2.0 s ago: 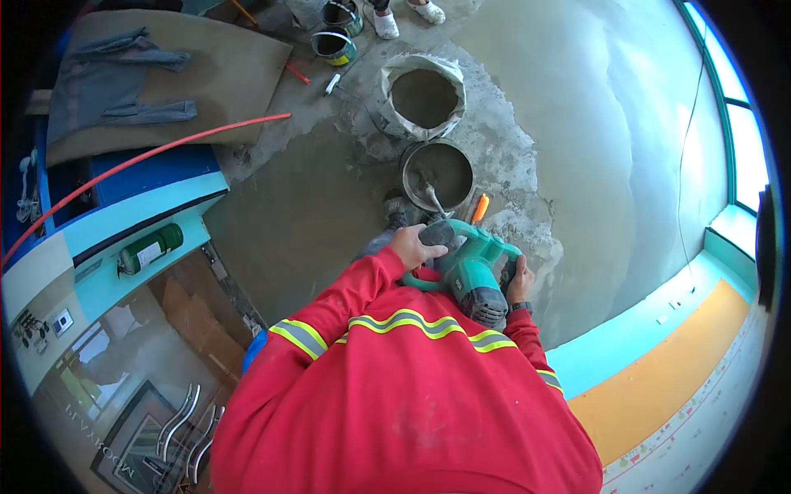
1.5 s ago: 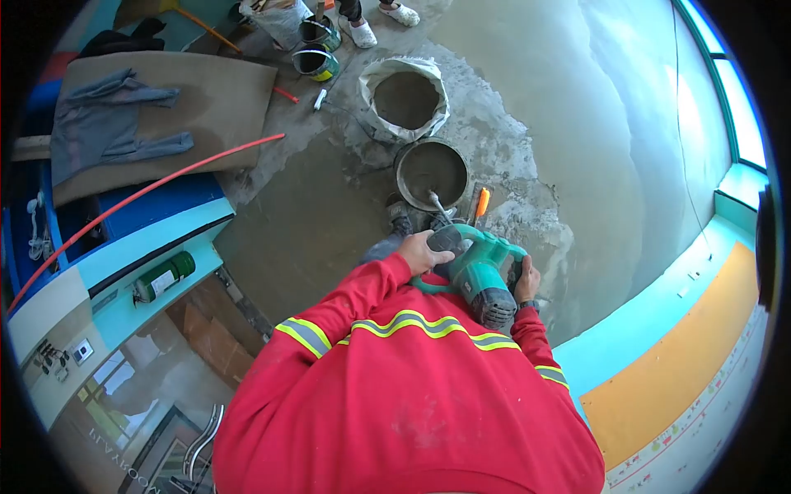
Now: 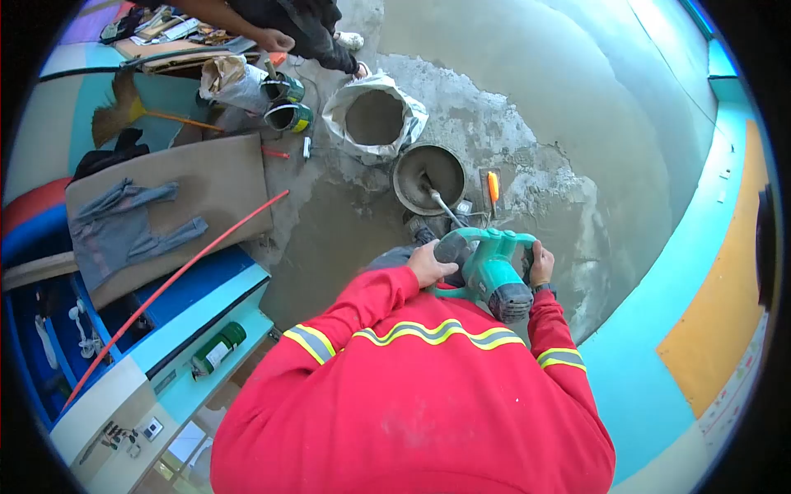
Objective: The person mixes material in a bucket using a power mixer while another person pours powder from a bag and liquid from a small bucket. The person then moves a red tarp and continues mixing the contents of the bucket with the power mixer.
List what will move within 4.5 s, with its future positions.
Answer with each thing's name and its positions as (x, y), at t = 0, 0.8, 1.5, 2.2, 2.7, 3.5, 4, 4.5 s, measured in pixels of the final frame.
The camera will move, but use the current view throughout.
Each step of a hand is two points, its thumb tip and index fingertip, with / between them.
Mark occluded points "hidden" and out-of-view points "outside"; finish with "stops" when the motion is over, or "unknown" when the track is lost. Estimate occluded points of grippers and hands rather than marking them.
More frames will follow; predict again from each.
green power mixer: (492, 263) (490, 264) (498, 270) (482, 260) (447, 245) (441, 236) (435, 234) (429, 246)
left hand: (456, 267)/(448, 255) (456, 266)/(451, 254) (472, 269)/(466, 255) (444, 258)/(445, 246) (405, 253)/(402, 244) (386, 216)/(404, 236) (389, 210)/(397, 236) (380, 224)/(389, 247)
right hand: (538, 242)/(527, 255) (537, 245)/(525, 256) (542, 257)/(528, 265) (527, 243)/(523, 251) (475, 223)/(490, 220) (475, 218)/(484, 214) (472, 216)/(480, 213) (466, 228)/(476, 220)

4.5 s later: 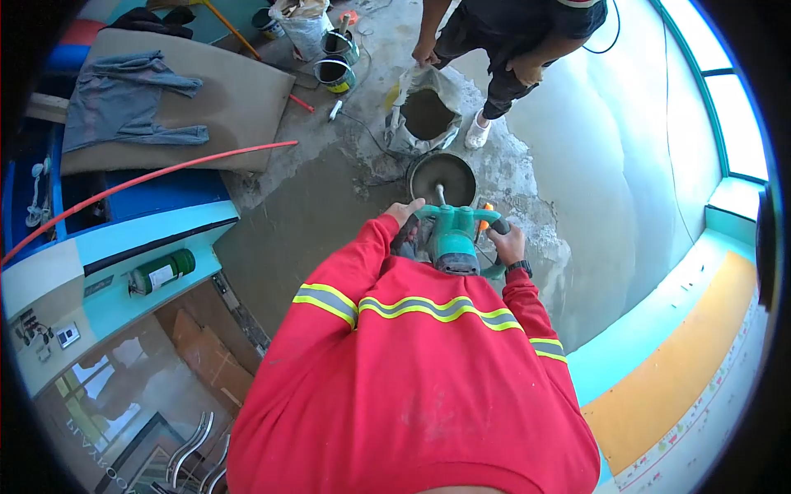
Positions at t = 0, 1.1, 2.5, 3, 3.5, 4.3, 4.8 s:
green power mixer: (454, 235) (453, 239) (458, 216) (457, 213) (459, 210) (439, 220) (449, 207)
left hand: (422, 198)/(417, 223) (418, 203)/(416, 227) (414, 204)/(423, 229) (412, 210)/(425, 232) (414, 192)/(420, 218) (399, 192)/(400, 218) (405, 181)/(408, 208)
right hand: (491, 232)/(497, 229) (488, 231)/(496, 229) (485, 194)/(493, 188) (484, 189)/(490, 183) (496, 195)/(503, 192) (481, 216)/(490, 211) (486, 200)/(497, 197)

